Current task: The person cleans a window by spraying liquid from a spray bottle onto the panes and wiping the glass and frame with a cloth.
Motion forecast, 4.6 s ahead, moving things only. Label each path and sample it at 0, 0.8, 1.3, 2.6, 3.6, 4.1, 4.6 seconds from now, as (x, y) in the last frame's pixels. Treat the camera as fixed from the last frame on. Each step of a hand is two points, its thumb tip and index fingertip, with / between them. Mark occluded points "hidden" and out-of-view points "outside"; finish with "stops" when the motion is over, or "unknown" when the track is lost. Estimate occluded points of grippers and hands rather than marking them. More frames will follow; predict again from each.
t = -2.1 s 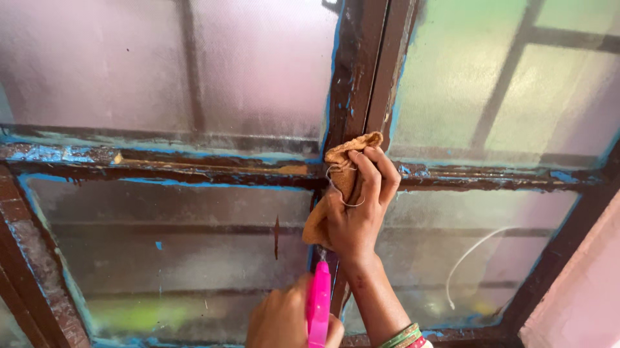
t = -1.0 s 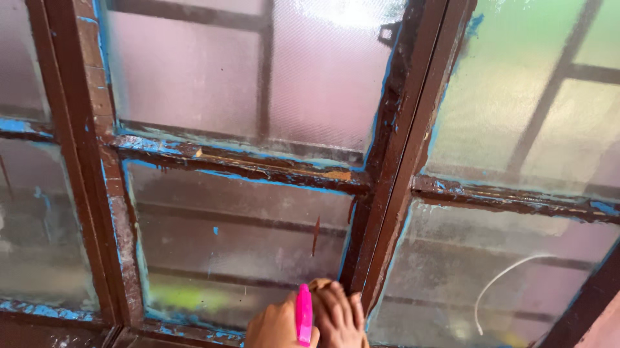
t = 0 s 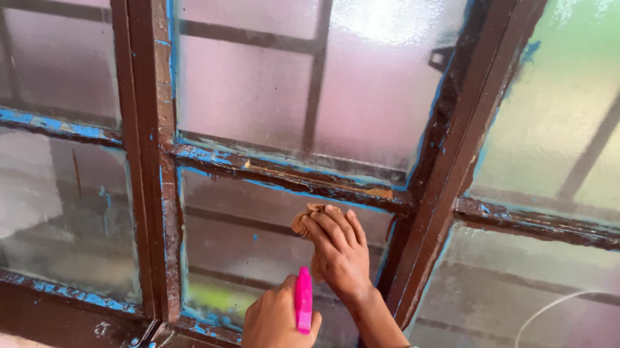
pink spray bottle: (304, 306) (261, 285) (246, 299) (224, 342) (225, 347) (210, 347) (210, 347)
brown cloth: (312, 228) (276, 216) (265, 253) (257, 298) (259, 309) (252, 286) (252, 285)
left hand: (313, 313)/(301, 291) (278, 293)/(267, 266) (263, 303)/(253, 281) (238, 330)/(227, 296) (242, 345)/(229, 300) (231, 291)/(233, 276) (243, 268)/(263, 274)
right hand: (320, 239)/(307, 216) (289, 233)/(267, 211) (270, 276)/(257, 251) (262, 299)/(257, 275) (267, 310)/(259, 280) (257, 275)/(261, 249) (252, 250)/(250, 231)

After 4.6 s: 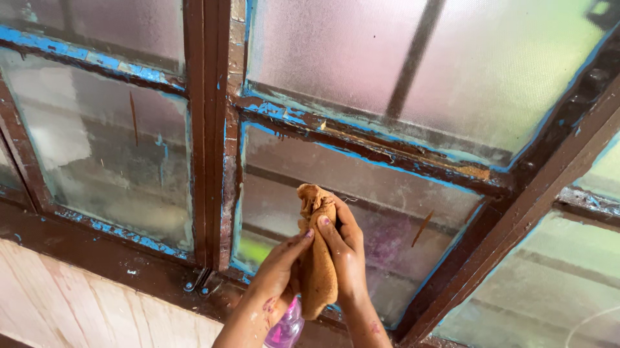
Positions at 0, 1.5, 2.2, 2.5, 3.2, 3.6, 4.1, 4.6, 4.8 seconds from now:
pink spray bottle: (287, 322) (287, 322) (292, 289) (305, 291) (443, 267) (500, 276) (533, 260) (475, 214) (461, 208)
brown cloth: (318, 251) (257, 250) (272, 263) (277, 261) (313, 183) (377, 208) (370, 203) (377, 188) (343, 167)
left hand: (309, 233)/(324, 240) (259, 234)/(253, 217) (278, 265)/(270, 252) (281, 256)/(275, 241) (334, 188)/(309, 171) (395, 228)/(377, 189) (398, 220)/(379, 192) (405, 210)/(405, 181) (365, 177)/(358, 154)
right hand: (323, 218)/(318, 197) (313, 277)/(301, 258) (274, 293)/(290, 262) (308, 279)/(294, 276) (392, 249)/(399, 231) (426, 255)/(433, 236) (453, 242)/(450, 223) (426, 223)/(424, 207) (418, 224)/(416, 208)

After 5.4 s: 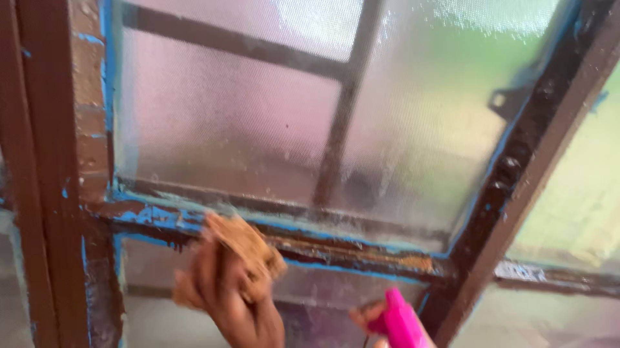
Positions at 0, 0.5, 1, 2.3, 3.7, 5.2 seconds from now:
pink spray bottle: (402, 329) (394, 331) (448, 231) (414, 138) (453, 155) (508, 161)
brown cloth: (237, 259) (283, 218) (274, 162) outside (278, 20) outside
left hand: (262, 275)/(241, 245) (315, 228)/(312, 191) (308, 179)/(293, 123) outside (317, 52)/outside outside
right hand: (384, 326)/(378, 285) (391, 281)/(384, 230) (409, 151)/(361, 160) (405, 44)/(352, 80) (418, 74)/(396, 107) (472, 79)/(442, 102)

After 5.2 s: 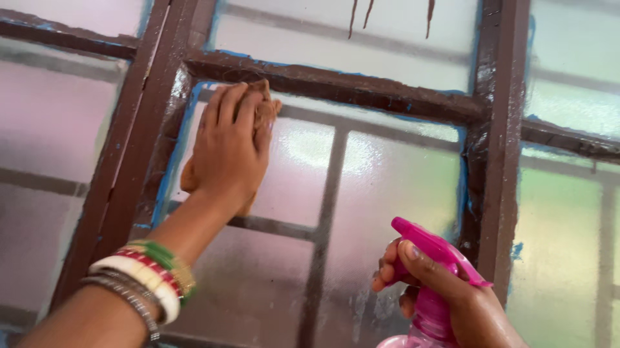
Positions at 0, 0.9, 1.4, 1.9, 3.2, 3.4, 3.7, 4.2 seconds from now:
pink spray bottle: (433, 314) (392, 307) (327, 290) (343, 269) (353, 255) (372, 265) (409, 256) (401, 258)
brown cloth: (242, 135) (224, 176) (208, 150) (201, 196) (203, 133) (202, 166) (219, 112) (306, 178)
left hand: (272, 127)/(266, 99) (252, 174)/(248, 141) (230, 146)/(219, 115) (222, 206)/(226, 171) (233, 125)/(216, 93) (232, 165)/(215, 133) (244, 100)/(225, 73) (326, 200)/(338, 160)
right hand: (402, 245)/(389, 258) (358, 261)/(356, 244) (306, 232)/(300, 229) (323, 207)/(311, 224) (337, 194)/(327, 205) (344, 224)/(346, 209) (378, 245)/(377, 247) (380, 222)/(367, 229)

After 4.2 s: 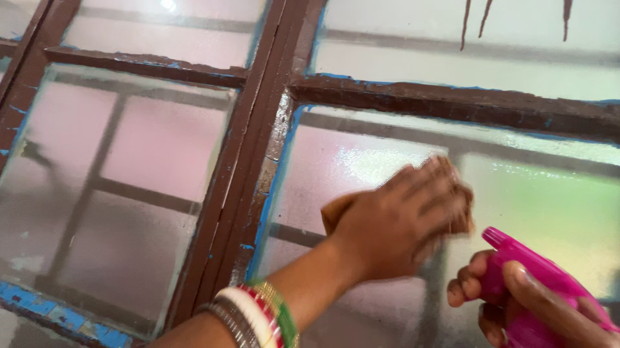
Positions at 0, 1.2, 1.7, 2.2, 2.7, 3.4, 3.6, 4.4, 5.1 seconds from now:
pink spray bottle: (538, 314) (560, 325) (578, 339) outside outside outside outside outside outside
brown cloth: (412, 208) (387, 150) (369, 224) (309, 243) (385, 340) (270, 311) (370, 303) (275, 319) outside
left hand: (438, 235)/(453, 189) (428, 156)/(424, 126) (415, 273)/(433, 267) (330, 227)/(317, 207) outside (293, 297)/(267, 265) (402, 313)/(392, 264) (285, 319)/(277, 283) outside
right hand: (506, 264)/(480, 270) (556, 249)/(515, 251) (590, 270)/(521, 264) (511, 299)/(493, 299) (532, 318)/(504, 316) outside outside outside outside

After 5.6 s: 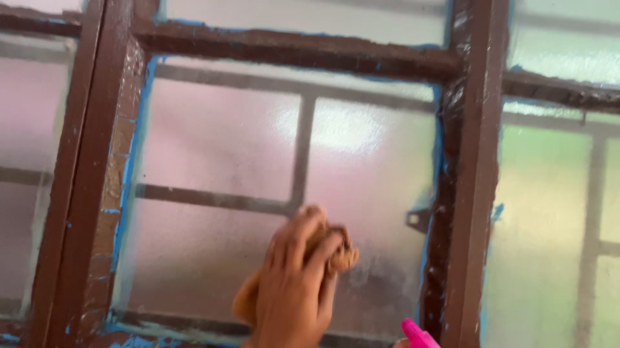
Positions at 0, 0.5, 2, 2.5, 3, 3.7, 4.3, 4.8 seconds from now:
pink spray bottle: (420, 336) (465, 300) (469, 235) (455, 245) (468, 260) (512, 243) (478, 250) (521, 237)
brown cloth: (312, 261) (366, 205) (336, 179) (341, 157) (369, 189) (421, 160) (334, 94) (426, 117)
left hand: (332, 272)/(336, 237) (391, 232)/(411, 207) (349, 189)/(367, 154) (360, 179)/(364, 131) (378, 202)/(385, 150) (435, 187)/(432, 148) (356, 88)/(347, 62) (448, 119)/(441, 83)
right hand: (392, 327)/(381, 318) (437, 303)/(414, 291) (474, 158)/(436, 153) (444, 163)/(418, 177) (455, 209)/(443, 191) (513, 215)/(479, 213) (476, 235)/(439, 234) (538, 226)/(479, 226)

